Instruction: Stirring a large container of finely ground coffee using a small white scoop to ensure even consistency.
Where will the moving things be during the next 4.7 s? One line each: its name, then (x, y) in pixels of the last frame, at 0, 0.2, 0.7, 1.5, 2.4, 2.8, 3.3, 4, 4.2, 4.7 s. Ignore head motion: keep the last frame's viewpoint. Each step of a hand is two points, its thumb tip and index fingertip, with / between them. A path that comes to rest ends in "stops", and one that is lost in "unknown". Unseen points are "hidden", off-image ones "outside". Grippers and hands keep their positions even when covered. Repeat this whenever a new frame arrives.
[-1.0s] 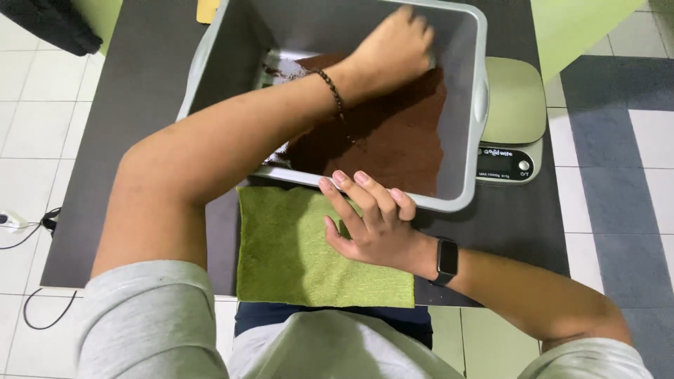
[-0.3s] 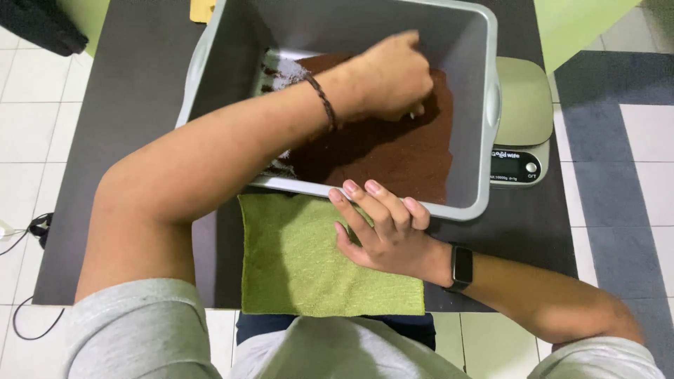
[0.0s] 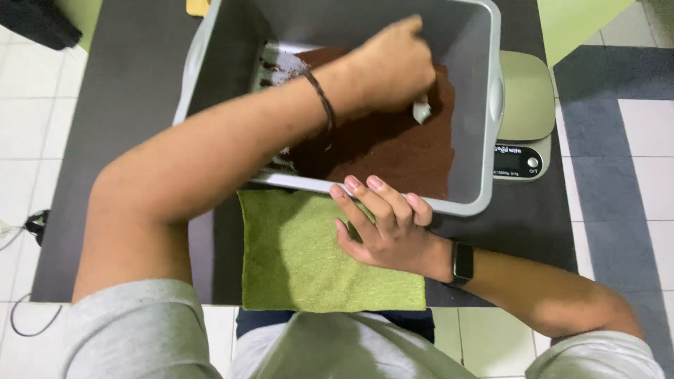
small white scoop: (421, 109) (427, 98) (438, 76) (406, 54) (359, 67) (420, 113) (430, 102) (432, 73) (422, 71) (411, 66)
left hand: (423, 91)/(409, 88) (423, 75)/(414, 78) (427, 56)/(420, 63) (391, 34)/(388, 49) (364, 68)/(360, 47) (425, 97)/(410, 87) (426, 86)/(415, 82) (416, 51)/(410, 65) (417, 58)/(406, 64) (403, 46)/(392, 53)

